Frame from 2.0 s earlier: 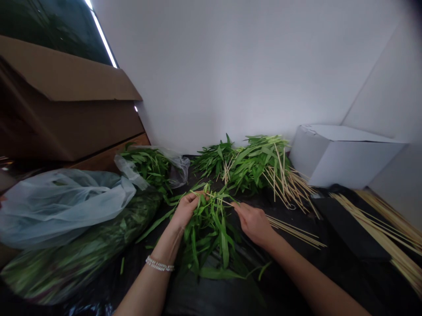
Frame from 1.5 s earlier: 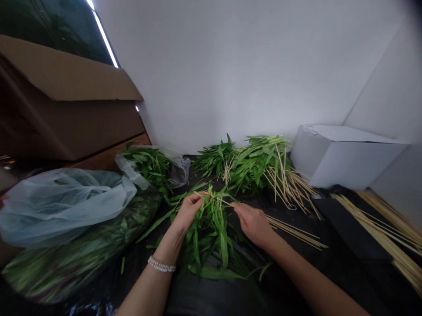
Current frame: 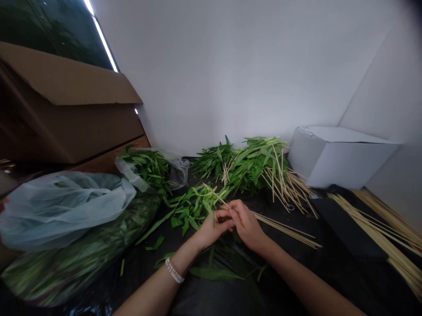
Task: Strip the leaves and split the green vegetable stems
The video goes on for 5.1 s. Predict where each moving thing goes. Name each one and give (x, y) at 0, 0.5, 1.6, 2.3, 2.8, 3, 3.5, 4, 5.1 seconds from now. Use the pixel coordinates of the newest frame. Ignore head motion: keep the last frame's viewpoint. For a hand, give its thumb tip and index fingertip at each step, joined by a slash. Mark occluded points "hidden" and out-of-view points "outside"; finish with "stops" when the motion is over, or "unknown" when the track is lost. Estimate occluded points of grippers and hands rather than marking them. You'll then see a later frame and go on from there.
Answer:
bamboo skewer with leafy greens: (214, 196) (202, 186) (224, 150) (226, 156) stops
small bunch of bare bamboo skewers: (287, 230) (287, 230) (287, 230) (287, 230) (287, 230) (287, 230) (292, 221) (275, 208) (268, 217)
left hand: (239, 223)/(239, 223) (221, 201)/(220, 204) (224, 160)/(225, 161) (217, 191)/(217, 186) (207, 197)/(216, 190) (206, 208)/(214, 197) (206, 230)/(203, 236) (206, 230)/(203, 235) (205, 211)/(205, 212)
right hand: (232, 211)/(227, 210) (239, 203)/(234, 201) (234, 216)/(231, 213) (248, 209)/(251, 208) (258, 208)/(254, 207) (256, 207)/(253, 205) (258, 211)/(254, 206) (247, 206)/(237, 197) (228, 221)/(229, 221)

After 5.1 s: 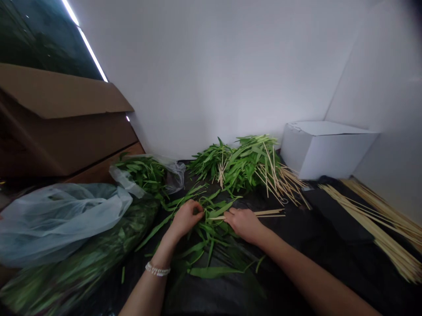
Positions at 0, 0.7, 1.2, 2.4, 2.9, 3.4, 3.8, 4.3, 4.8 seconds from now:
bamboo skewer with leafy greens: (228, 218) (226, 218) (227, 218) (220, 207) stops
leafy green stem: hidden (206, 217) (197, 207) (207, 218) (204, 219) (204, 219) (204, 219) (202, 219) (200, 220)
left hand: (203, 212)/(202, 213) (202, 215)/(203, 216) (193, 196)/(192, 195) (207, 204)/(210, 200) (207, 204)/(207, 201) (207, 205)/(207, 201) (208, 206)/(209, 203) stops
right hand: (226, 219)/(227, 220) (229, 218)/(231, 221) (231, 217)/(233, 221) (230, 211)/(222, 205) stops

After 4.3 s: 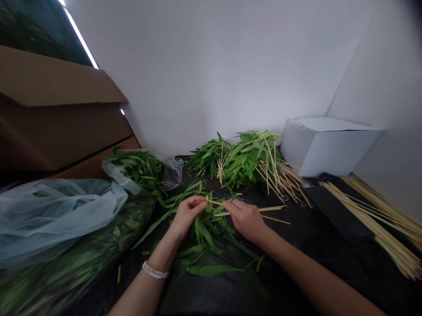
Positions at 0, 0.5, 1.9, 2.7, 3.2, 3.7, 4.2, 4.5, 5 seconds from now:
bamboo skewer with leafy greens: (219, 204) (218, 204) (230, 181) (231, 179) (229, 181) (226, 187) (220, 191) (215, 199) (214, 200)
leafy green stem: (202, 217) (200, 218) (210, 195) (210, 196) (209, 197) (207, 200) (204, 205) (200, 217) hidden
leafy green stem: hidden hidden hidden (190, 204) (191, 196) (191, 195) (189, 199) (196, 200) (198, 203)
left hand: (209, 203)/(208, 200) (209, 205)/(208, 203) (213, 217)/(213, 211) (190, 201)/(191, 201) (191, 196)/(192, 194) (187, 193)/(184, 193) (187, 192)/(186, 190) (197, 195)/(197, 191) (200, 197)/(199, 194)
right hand: (232, 209)/(222, 204) (230, 210)/(221, 205) (243, 193)/(239, 191) (244, 193)/(240, 191) (243, 194)/(237, 193) (239, 197)/(234, 196) (235, 201)/(229, 198) (232, 208)/(223, 202) (232, 208)/(223, 202)

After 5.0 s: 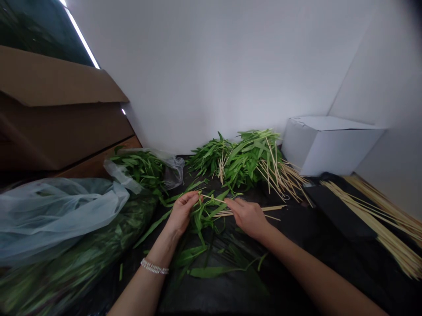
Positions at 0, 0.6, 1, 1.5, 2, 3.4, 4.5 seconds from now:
bamboo skewer with leafy greens: (215, 199) (215, 200) (215, 200) (215, 200) (215, 200) (215, 203) (238, 176)
left hand: (201, 196)/(200, 194) (201, 197)/(200, 195) (200, 197)/(200, 195) (200, 197)/(199, 195) (201, 197)/(200, 195) (206, 201)/(207, 199) (198, 210)/(208, 206)
right hand: (233, 207)/(224, 201) (233, 208)/(224, 202) (233, 208)/(224, 202) (233, 208)/(224, 202) (233, 209)/(224, 202) (231, 210)/(222, 205) (249, 190)/(244, 188)

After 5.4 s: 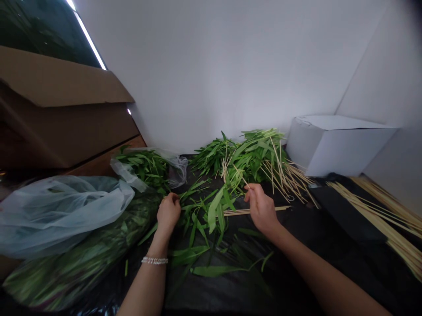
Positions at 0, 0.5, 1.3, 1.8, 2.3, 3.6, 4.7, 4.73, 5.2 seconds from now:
bamboo skewer with leafy greens: (237, 178) (235, 179) (216, 201) (216, 201) (216, 201) (216, 202) (242, 170) (241, 171) (237, 176)
leafy green stem: (187, 194) (188, 194) (200, 203) (201, 203) (201, 202) (201, 203) hidden hidden hidden
left hand: (176, 200)/(179, 198) (181, 200)/(182, 198) (203, 198)/(203, 193) (204, 198)/(204, 194) (204, 198)/(204, 194) (206, 199)/(205, 197) (199, 204)/(199, 202) (199, 205)/(199, 203) (194, 199)/(196, 196)
right hand: (251, 192)/(244, 189) (249, 194)/(242, 191) (235, 209)/(226, 205) (234, 208)/(227, 205) (235, 209)/(227, 205) (235, 210)/(226, 206) (253, 189)/(248, 187) (253, 189)/(248, 187) (251, 191)/(245, 190)

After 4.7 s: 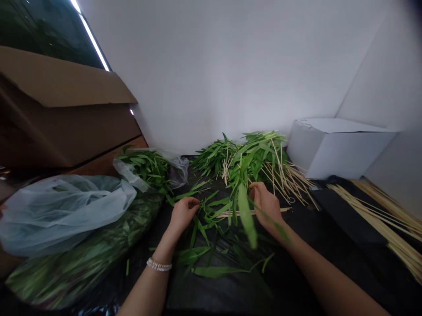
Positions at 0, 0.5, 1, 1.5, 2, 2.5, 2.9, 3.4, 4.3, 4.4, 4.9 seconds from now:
bamboo skewer with leafy greens: (243, 172) (239, 177) (236, 181) (231, 186) (218, 200) (217, 202) (217, 202) (218, 202) (217, 203) (217, 203) (218, 197)
left hand: (201, 205)/(201, 204) (196, 199)/(198, 197) (199, 208)/(201, 207) (197, 193)/(196, 192) (203, 195)/(203, 193) (206, 196)/(205, 195) (206, 196)/(204, 196) (205, 195)/(205, 196) (207, 198)/(206, 198) (209, 199)/(208, 199) (206, 196)/(209, 198)
right hand: (254, 190)/(249, 188) (252, 192)/(247, 191) (250, 194)/(244, 193) (247, 198)/(240, 197) (237, 209)/(231, 208) (236, 210)/(230, 209) (236, 210)/(230, 209) (236, 211)/(230, 209) (235, 212)/(228, 210) (234, 213)/(228, 211) (238, 206)/(232, 204)

